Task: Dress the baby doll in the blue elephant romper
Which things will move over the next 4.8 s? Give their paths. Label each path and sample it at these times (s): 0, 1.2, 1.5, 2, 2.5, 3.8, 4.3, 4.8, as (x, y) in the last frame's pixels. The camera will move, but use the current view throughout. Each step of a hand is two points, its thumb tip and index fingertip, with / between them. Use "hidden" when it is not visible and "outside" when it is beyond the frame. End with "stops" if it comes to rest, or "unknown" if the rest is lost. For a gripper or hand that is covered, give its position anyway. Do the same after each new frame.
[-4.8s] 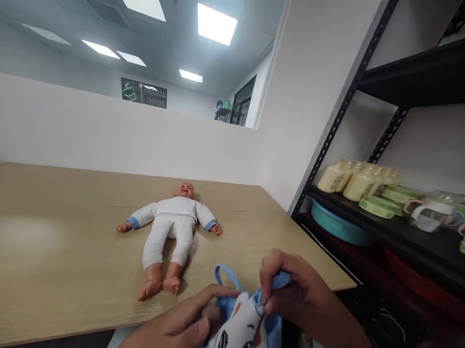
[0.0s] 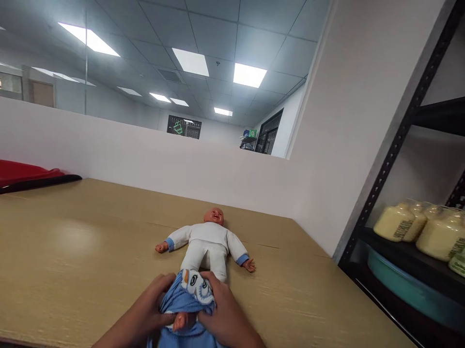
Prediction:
blue elephant romper: (186, 307) (212, 307) (209, 313) (215, 316) (214, 327) (209, 304) (211, 310) (212, 306)
left hand: (178, 314)/(184, 279) (205, 291)/(210, 275) (196, 294)/(201, 283) (217, 301)/(224, 290) (214, 317)/(223, 305) (213, 269)/(216, 266) (215, 272)/(215, 270) (215, 279)/(217, 272)
right hand: (201, 317)/(194, 280) (224, 279)/(223, 294) (227, 316)/(229, 316) (228, 332)/(218, 312) (226, 319)/(228, 323) (235, 286)/(229, 275) (233, 311)/(234, 294) unknown

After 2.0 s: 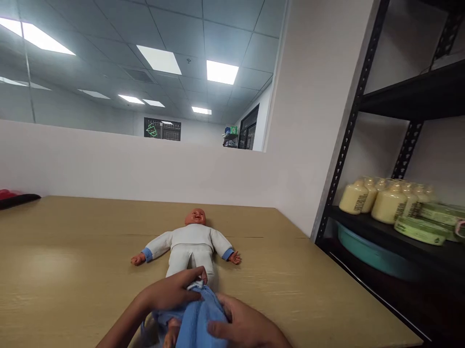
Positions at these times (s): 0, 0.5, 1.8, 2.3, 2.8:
blue elephant romper: (196, 317) (199, 328) (192, 306) (195, 312) (194, 308)
left hand: (198, 301)/(206, 290) (197, 318)/(207, 304) (194, 271)/(199, 268) (196, 274)/(198, 272) (195, 280)/(200, 272)
right hand: (207, 330)/(200, 313) (212, 317)/(215, 321) (217, 283)/(214, 273) (216, 308)/(219, 291) unknown

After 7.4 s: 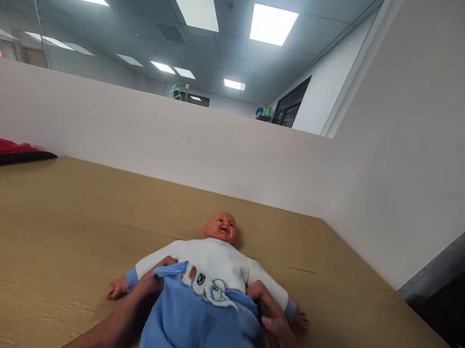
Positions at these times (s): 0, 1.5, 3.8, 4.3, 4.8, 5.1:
baby doll in white outfit: (212, 271) (203, 256) (203, 250) (203, 257) (204, 264) (204, 258)
blue elephant romper: (200, 314) (207, 296) hidden (201, 293) (202, 306) (204, 299)
left hand: (171, 277)/(181, 281) (176, 259)/(180, 263) (145, 255)/(144, 247) (147, 255)/(142, 251) (230, 262)/(230, 253) (249, 276)/(247, 275)

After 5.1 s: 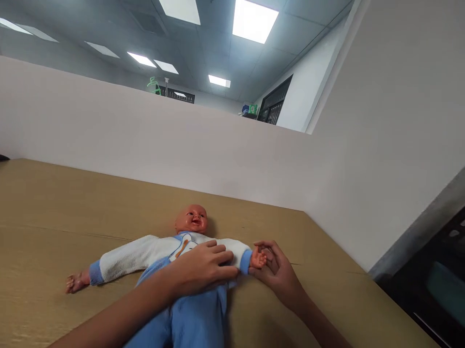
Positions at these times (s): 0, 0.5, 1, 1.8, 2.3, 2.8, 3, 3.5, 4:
baby doll in white outfit: (185, 263) (182, 268) (182, 269) (182, 271) (188, 273) (188, 273) (189, 271) (187, 269) (184, 276)
blue elephant romper: (185, 307) (175, 311) (177, 310) (179, 312) (181, 315) (177, 313) (179, 307) (180, 302) (168, 327)
left hand: (231, 277)/(229, 277) (227, 255)/(220, 251) (219, 247)/(214, 251) (209, 241)/(208, 241) (211, 241)/(213, 240) (201, 239)/(203, 236) (204, 231)/(201, 231) (149, 273)/(162, 258) (233, 249)/(233, 227)
right hand: (250, 272)/(256, 250) (225, 279)/(222, 281) (230, 257)/(224, 254) (214, 244)/(212, 254) (213, 241)/(208, 249) (250, 271)/(240, 261) (246, 270)/(236, 256) (250, 286)/(251, 268) (241, 237)/(239, 213)

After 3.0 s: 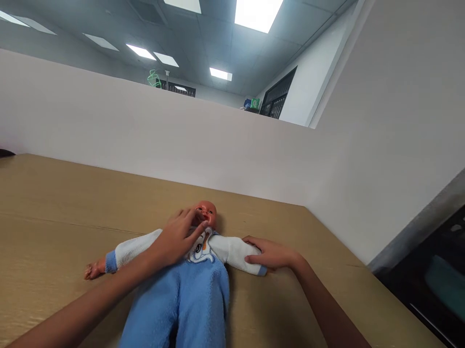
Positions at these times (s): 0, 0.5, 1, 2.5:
baby doll in white outfit: (193, 261) (190, 260) (188, 266) (179, 245)
blue elephant romper: (183, 295) (184, 290) (174, 313) (150, 289)
left hand: (207, 224)/(204, 224) (154, 263)/(166, 249) (235, 240)/(236, 220) (195, 196)/(191, 198)
right hand: (248, 261)/(238, 247) (251, 275)/(253, 259) (243, 229)/(241, 205) (192, 261)/(196, 253)

